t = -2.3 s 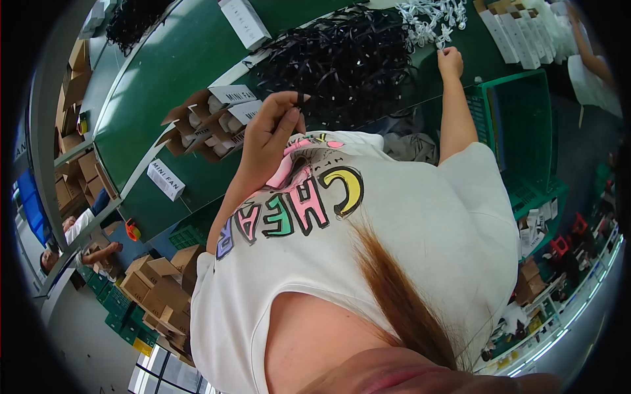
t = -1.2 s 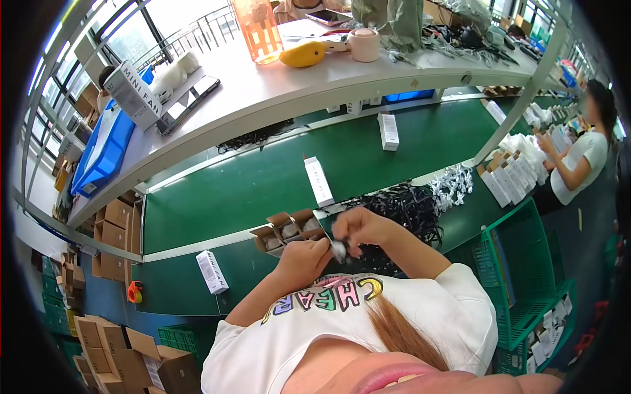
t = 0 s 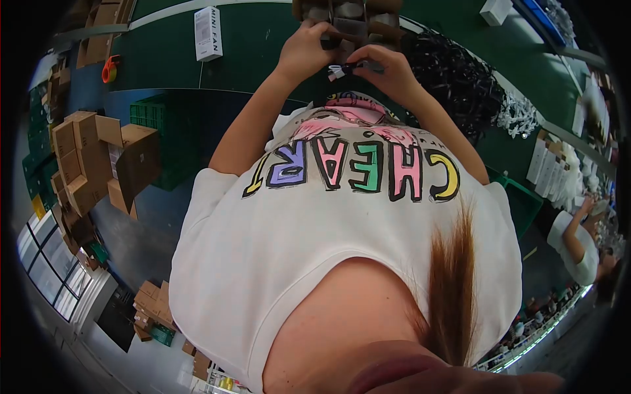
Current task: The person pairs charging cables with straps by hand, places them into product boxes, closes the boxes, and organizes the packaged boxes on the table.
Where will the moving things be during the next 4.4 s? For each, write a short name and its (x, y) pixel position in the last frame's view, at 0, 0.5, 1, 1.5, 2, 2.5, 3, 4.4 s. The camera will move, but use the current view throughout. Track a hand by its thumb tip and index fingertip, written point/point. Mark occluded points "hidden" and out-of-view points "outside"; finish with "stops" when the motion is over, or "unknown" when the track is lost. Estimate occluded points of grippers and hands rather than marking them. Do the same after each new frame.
white mini fan box: (342, 44) (345, 47) (345, 53) (345, 51) (315, 64) (321, 69) (322, 66) (228, 56)
coiled white charging cable: (336, 72) (336, 72) (345, 59) hidden hidden hidden hidden hidden
left hand: (336, 52)/(331, 34) (338, 61)/(345, 42) (336, 50)/(338, 38) (337, 52)/(342, 42) (293, 63)/(298, 45) (318, 83)/(325, 66) (323, 79)/(324, 56) (239, 63)/(205, 43)
right hand: (358, 73)/(350, 62) (358, 74)/(350, 63) (365, 62)/(357, 54) (355, 80)/(347, 69) (338, 83)/(329, 63) (340, 81)/(335, 64) (339, 81)/(335, 56) (326, 96)/(318, 83)

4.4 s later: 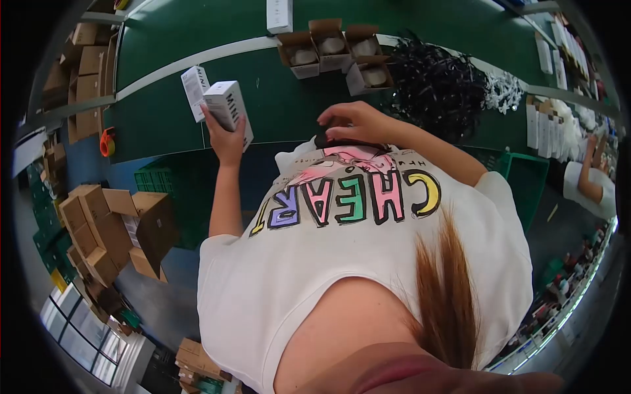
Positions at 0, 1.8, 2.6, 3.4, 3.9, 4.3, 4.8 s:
white mini fan box: (229, 113) (207, 90) stops
black strap: hidden (559, 118) (495, 98) (455, 94) (430, 83) (419, 97) (403, 86)
coiled white charging cable: hidden hidden (509, 109) (444, 90) (426, 91) (413, 105) (397, 88)
left hand: (241, 118)/(204, 106) (553, 129)/(545, 122) (493, 100)/(494, 104) (447, 109)/(440, 112) (423, 99)/(417, 99) (398, 95)/(405, 102) (367, 79)/(360, 60)

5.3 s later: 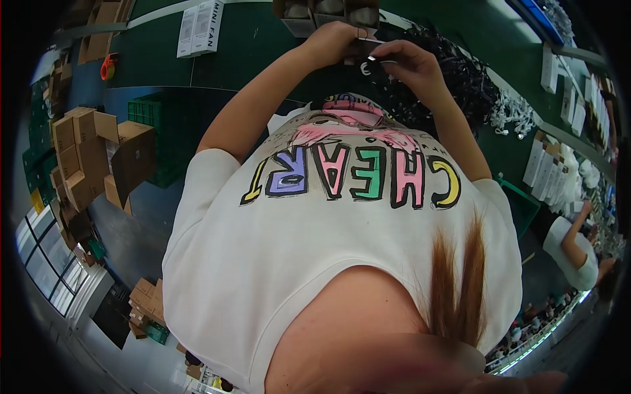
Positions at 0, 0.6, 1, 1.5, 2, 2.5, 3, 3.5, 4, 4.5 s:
white mini fan box: (363, 47) (366, 47) (363, 50) (352, 56) (351, 57) (330, 58) (328, 58) (330, 57) (333, 62) (325, 60)
black strap: (376, 67) (372, 47) hidden hidden hidden hidden hidden hidden hidden hidden
left hand: (363, 55)/(368, 45) (364, 47)/(368, 39) (359, 45)/(365, 41) (337, 49)/(342, 42) (339, 49)/(344, 41) (316, 53)/(318, 44) (313, 54)/(320, 43) (316, 52)/(319, 43) (317, 59)/(321, 48) (310, 60)/(309, 41)
right hand: (388, 69)/(382, 53) (380, 58)/(374, 53) (376, 67)/(371, 61) (383, 81)/(381, 71) (369, 74)/(363, 62) (365, 84)/(362, 73) (350, 76)/(342, 64) (335, 80)/(328, 70) (348, 89)/(341, 78) (344, 74)/(337, 52)

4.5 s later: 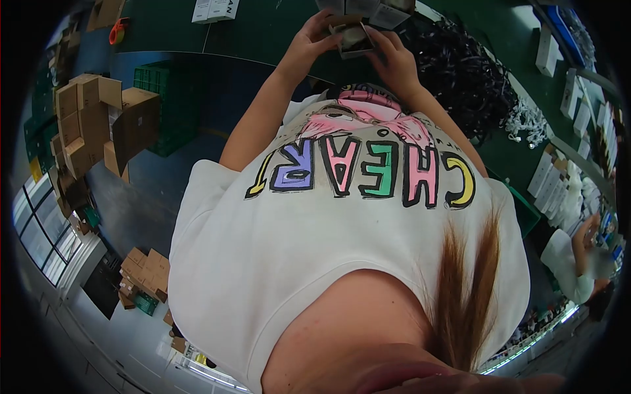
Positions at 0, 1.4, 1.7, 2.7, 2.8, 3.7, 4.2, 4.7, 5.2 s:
white mini fan box: (353, 38) (355, 42) (360, 45) (351, 50) (350, 46) (333, 39) outside outside outside
left hand: (340, 35)/(340, 16) (337, 42)/(344, 16) (342, 45)/(349, 18) (343, 61)/(350, 44) (346, 57)/(351, 38) (338, 66)/(312, 30) (241, 4)/outside outside outside
right hand: (372, 55)/(368, 32) (356, 72)/(363, 61) (361, 78)/(367, 66) (372, 66)/(371, 36) (368, 64)/(368, 32) (336, 53)/(345, 26) (252, 45)/(244, 32) unknown

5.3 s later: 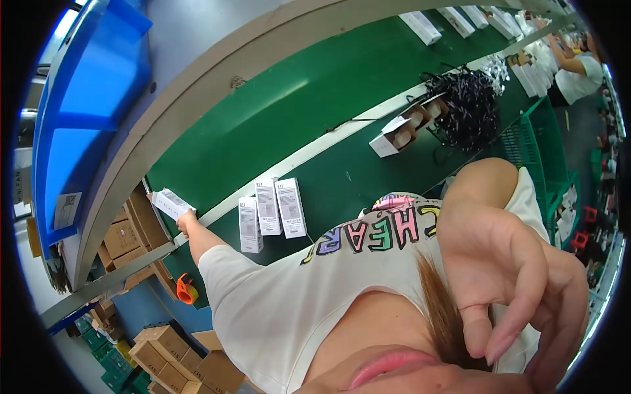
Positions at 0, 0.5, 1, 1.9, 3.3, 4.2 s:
white mini fan box: (172, 205) (208, 171) (361, 144) (372, 169) (346, 191) (352, 188)
white mini fan box: (393, 137) (393, 137) (393, 137) (424, 158) (404, 177) (382, 170)
left hand: (189, 208)/(181, 223) (246, 174)/(228, 164) (370, 167)/(353, 149) (378, 174)/(358, 166) (359, 197)/(337, 186) (364, 197)/(347, 188)
right hand: (474, 369)/(515, 393) (502, 329)/(539, 344) (553, 141)/(565, 134) (426, 161)/(415, 154) (402, 170)/(377, 173) (372, 157)/(355, 144)

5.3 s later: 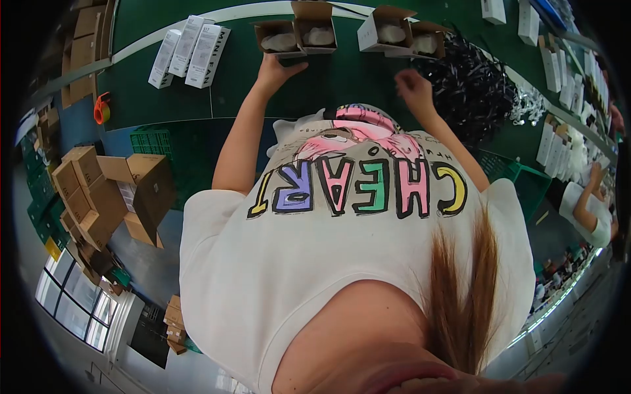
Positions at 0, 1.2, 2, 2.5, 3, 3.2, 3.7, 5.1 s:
white mini fan box: (279, 40) (286, 52) (224, 51) stops
black strap: hidden hidden outside (438, 31) (477, 64) (463, 83) (402, 81) (304, 109)
coiled white charging cable: hidden hidden hidden hidden hidden hidden (482, 101) (321, 99)
left hand: (303, 68)/(291, 52) (285, 67)/(270, 40) outside/(374, 2) (417, 41)/(421, 30) (477, 99)/(484, 70) (424, 65)/(423, 66) (404, 70)/(401, 76) (295, 93)/(289, 89)
right hand: (398, 82)/(397, 79) (486, 28)/(482, 28) (597, 98)/(602, 90) (521, 62)/(522, 46) (484, 73)/(488, 41) (531, 104)/(543, 95) (484, 106)/(488, 102) (317, 97)/(312, 95)

